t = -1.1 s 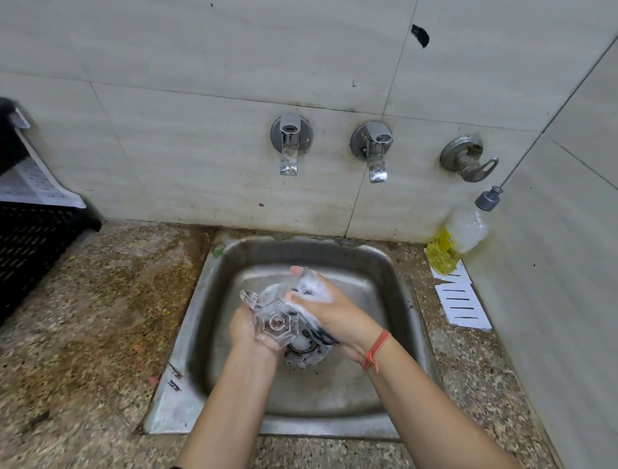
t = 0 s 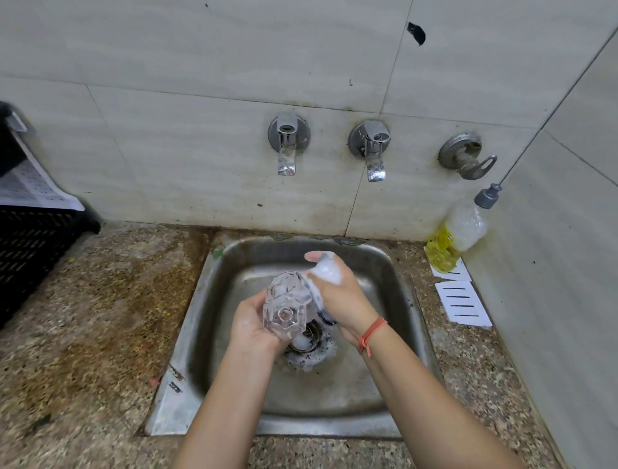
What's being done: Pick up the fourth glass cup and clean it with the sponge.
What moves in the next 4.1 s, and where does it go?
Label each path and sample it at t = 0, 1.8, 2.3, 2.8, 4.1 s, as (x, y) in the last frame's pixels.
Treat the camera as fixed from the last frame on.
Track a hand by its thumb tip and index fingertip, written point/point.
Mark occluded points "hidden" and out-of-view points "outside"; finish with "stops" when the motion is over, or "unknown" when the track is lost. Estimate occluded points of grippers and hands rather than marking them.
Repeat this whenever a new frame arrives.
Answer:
clear glass cup with handle: (286, 306) (295, 325) (295, 320) (294, 315) (290, 322)
dark soapy sponge: (320, 292) (312, 294) (322, 305) (326, 296) (326, 307)
right hand: (300, 273)/(300, 255) (293, 277)/(295, 254) (296, 300)/(294, 271) (303, 283)/(304, 263) (300, 317)/(295, 309)

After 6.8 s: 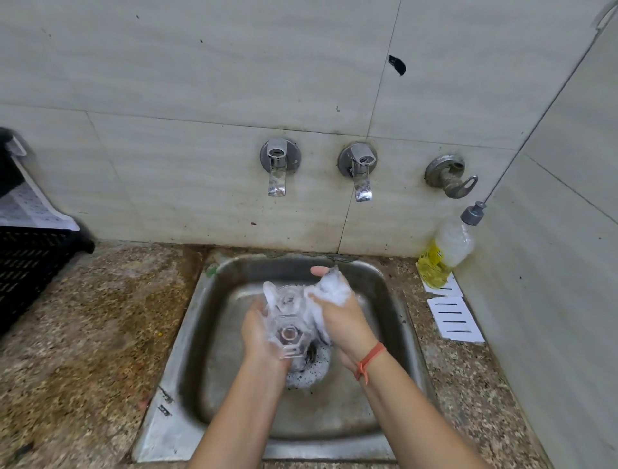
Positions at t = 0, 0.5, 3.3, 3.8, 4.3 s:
clear glass cup with handle: (290, 321) (280, 322) (293, 339) (287, 330) (287, 331)
dark soapy sponge: (324, 303) (318, 315) (322, 307) (317, 318) (328, 318)
left hand: (263, 296)/(282, 297) (272, 291)/(279, 295) (275, 284)/(296, 304) (262, 292)/(278, 305) (269, 299)/(281, 304)
right hand: (303, 292)/(304, 272) (301, 303)/(298, 289) (299, 302)/(302, 270) (296, 318)/(285, 273) (306, 331)/(287, 291)

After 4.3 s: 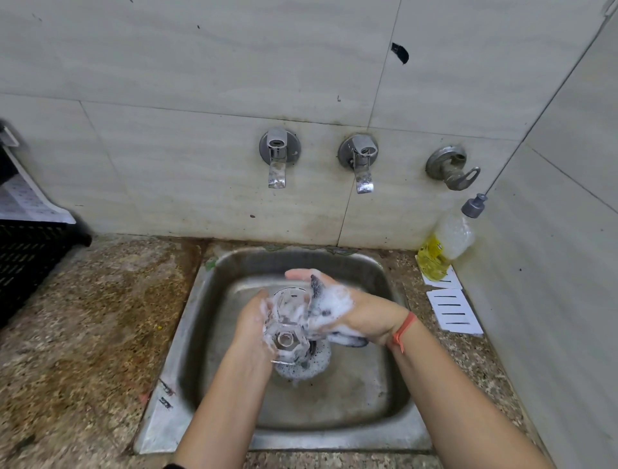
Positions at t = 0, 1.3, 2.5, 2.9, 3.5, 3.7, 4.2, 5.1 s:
clear glass cup with handle: (288, 324) (285, 324) (297, 304) (282, 303) (294, 302) (290, 297) (295, 292) (295, 297)
dark soapy sponge: (329, 311) (315, 306) (326, 265) (308, 299) (306, 311) (318, 289) (320, 291) (322, 305)
left hand: (269, 292)/(281, 297) (260, 273)/(258, 304) (283, 267)/(291, 285) (261, 276)/(267, 285) (280, 281)/(289, 288) (260, 274)/(276, 292) (261, 273)/(286, 296) (302, 288)/(305, 308)
right hand: (307, 324)/(288, 284) (298, 304)/(323, 327) (311, 267)/(322, 263) (315, 303)/(298, 287) (298, 305)/(293, 302) (321, 286)/(312, 287) (310, 286)/(317, 287) (317, 286)/(316, 310)

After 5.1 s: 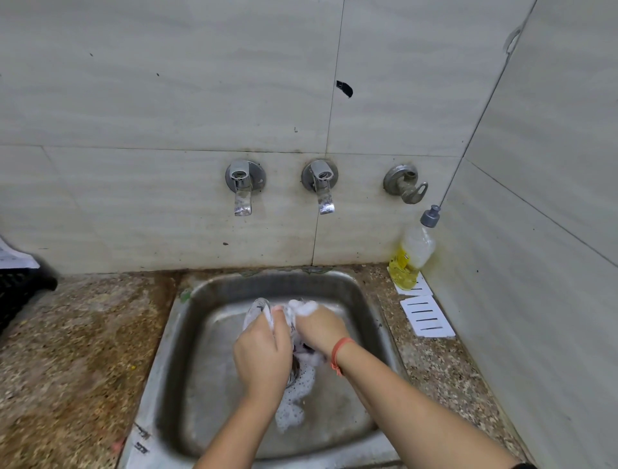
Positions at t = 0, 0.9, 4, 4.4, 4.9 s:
clear glass cup with handle: (268, 319) (267, 317) (248, 327) (250, 333) (247, 332)
dark soapy sponge: (297, 324) (297, 316) (290, 318) (289, 315) (271, 328)
left hand: (274, 309)/(280, 329) (274, 302)/(275, 331) (226, 304)/(244, 307) (254, 308)/(267, 306) (262, 314)/(263, 316)
right hand: (291, 306)/(293, 330) (289, 300)/(297, 323) (292, 326)/(281, 286) (288, 309)/(301, 282) (266, 338)/(258, 324)

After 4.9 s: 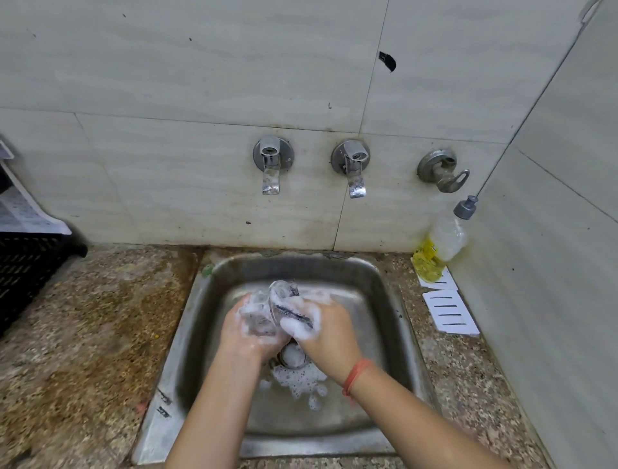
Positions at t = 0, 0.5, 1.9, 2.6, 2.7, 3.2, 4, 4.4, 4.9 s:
clear glass cup with handle: (267, 312) (275, 305) (287, 286) (293, 300) (291, 307) (299, 301) (291, 301) (285, 310) (355, 296)
dark soapy sponge: (293, 310) (302, 307) (302, 298) (305, 303) (306, 305) (312, 305) (304, 305) (329, 307) (462, 292)
left hand: (283, 296)/(284, 298) (267, 273)/(280, 275) (278, 268)/(289, 270) (292, 271)/(310, 278) (292, 272)/(302, 275) (301, 273)/(298, 279) (283, 270)/(297, 280) (280, 272)/(292, 284) (356, 275)/(357, 275)
right hand: (287, 320)/(280, 305) (284, 303)/(273, 303) (281, 301)/(285, 300) (293, 318)/(297, 309) (290, 327)/(286, 308) (292, 295)/(290, 293) (285, 308)/(292, 315) (335, 296)/(327, 295) (460, 304)/(454, 308)

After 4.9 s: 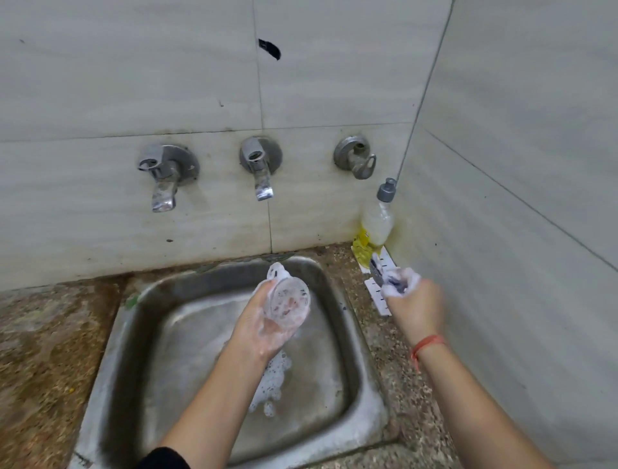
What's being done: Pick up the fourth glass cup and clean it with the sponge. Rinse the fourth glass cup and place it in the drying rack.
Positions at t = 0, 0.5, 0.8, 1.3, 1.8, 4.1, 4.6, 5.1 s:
clear glass cup with handle: (287, 301) (281, 303) (254, 297) (248, 256) (261, 235) (246, 266) (241, 264) (236, 263)
chrome tap lever: (254, 151) (254, 151) (254, 151) (254, 151) (263, 146) (269, 153) stops
left hand: (285, 279)/(286, 278) (285, 281)/(274, 288) (254, 271)/(249, 273) (246, 222)/(246, 231) (258, 201)/(260, 208) (235, 247)/(247, 247) unknown
right hand: (391, 289)/(385, 294) (376, 301)/(384, 302) (331, 247)/(344, 268) (258, 181)/(274, 187) (293, 174)/(279, 161) unknown

